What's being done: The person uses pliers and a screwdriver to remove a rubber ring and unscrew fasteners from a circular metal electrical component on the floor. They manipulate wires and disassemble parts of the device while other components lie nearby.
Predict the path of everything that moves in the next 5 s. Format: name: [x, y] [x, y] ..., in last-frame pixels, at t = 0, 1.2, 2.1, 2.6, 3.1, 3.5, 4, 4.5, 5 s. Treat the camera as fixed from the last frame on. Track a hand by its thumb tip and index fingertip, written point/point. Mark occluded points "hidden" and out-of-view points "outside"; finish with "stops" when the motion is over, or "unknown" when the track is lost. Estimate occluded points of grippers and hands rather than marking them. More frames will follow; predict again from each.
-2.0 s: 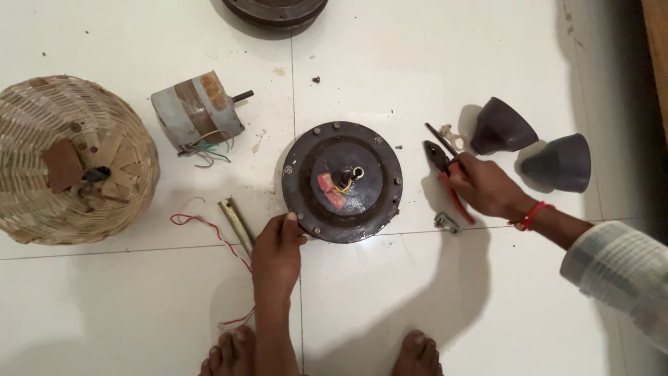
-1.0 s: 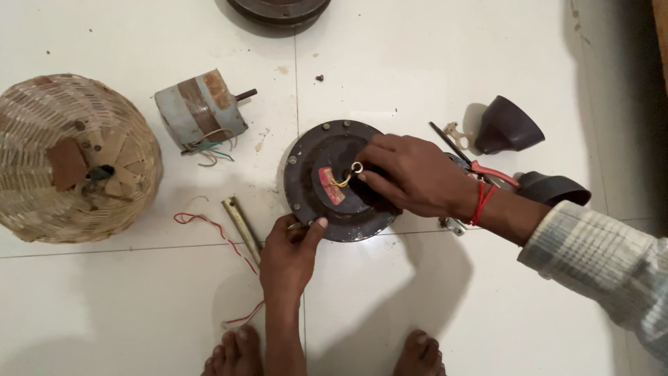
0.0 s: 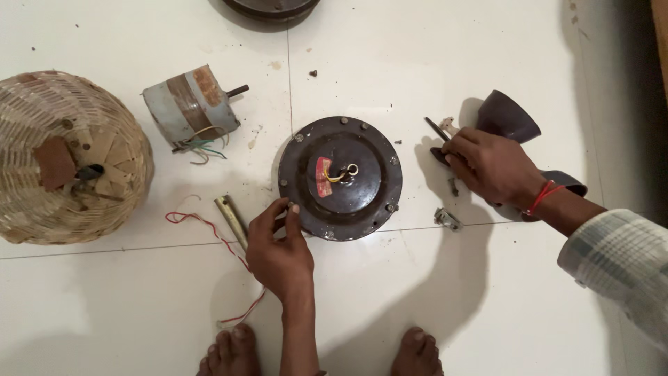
left hand: [293, 207]/[285, 201] [290, 203]/[286, 191] [299, 201]/[288, 196] [297, 200]/[288, 195] [300, 195]/[290, 192] [306, 195]/[287, 196] [293, 197]/[291, 190] [301, 193]/[288, 190] [294, 196]/[289, 188]
right hand: [451, 161]/[449, 153] [446, 175]/[444, 165] [449, 176]/[445, 165] [449, 175]/[446, 165] [445, 169]/[441, 159] [425, 156]/[423, 149] [394, 145]/[387, 125] [386, 137]/[384, 131] [385, 138]/[382, 130]

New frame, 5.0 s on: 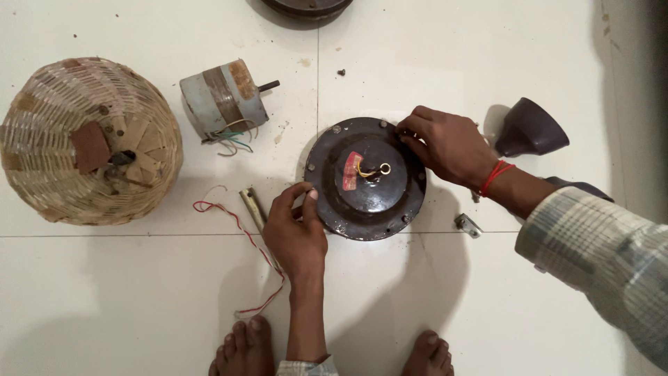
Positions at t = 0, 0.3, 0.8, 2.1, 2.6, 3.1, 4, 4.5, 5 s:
left hand: [311, 194]/[306, 185] [315, 194]/[306, 185] [318, 192]/[299, 173] stops

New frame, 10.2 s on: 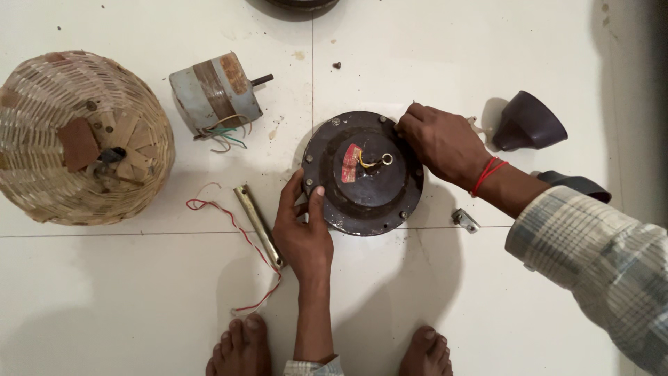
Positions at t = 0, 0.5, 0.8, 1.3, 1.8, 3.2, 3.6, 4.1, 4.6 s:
right hand: [402, 135]/[405, 129] [401, 134]/[404, 130] [401, 132]/[405, 129] [401, 132]/[405, 131] [401, 133]/[406, 131] [400, 131]/[405, 129] [405, 136]/[397, 117] [404, 137]/[400, 131] [405, 138]/[406, 134]

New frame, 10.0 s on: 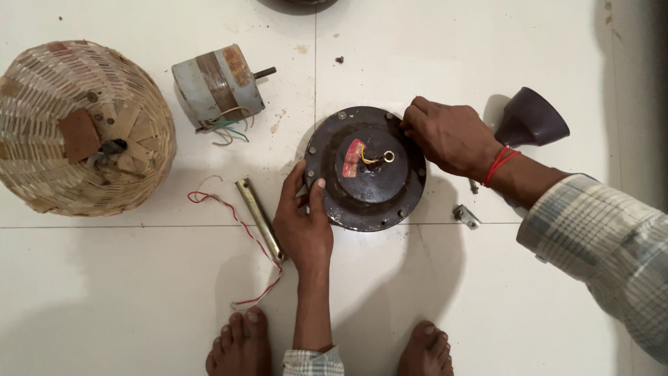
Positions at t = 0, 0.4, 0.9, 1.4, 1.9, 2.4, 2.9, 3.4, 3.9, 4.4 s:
right hand: [408, 132]/[413, 124] [406, 131]/[415, 124] [408, 131]/[412, 122] [407, 130]/[414, 123] [406, 130]/[414, 122] [407, 131]/[416, 121] [407, 132]/[417, 122] [405, 128]/[421, 125] [424, 121]/[442, 127] [409, 134]/[411, 124]

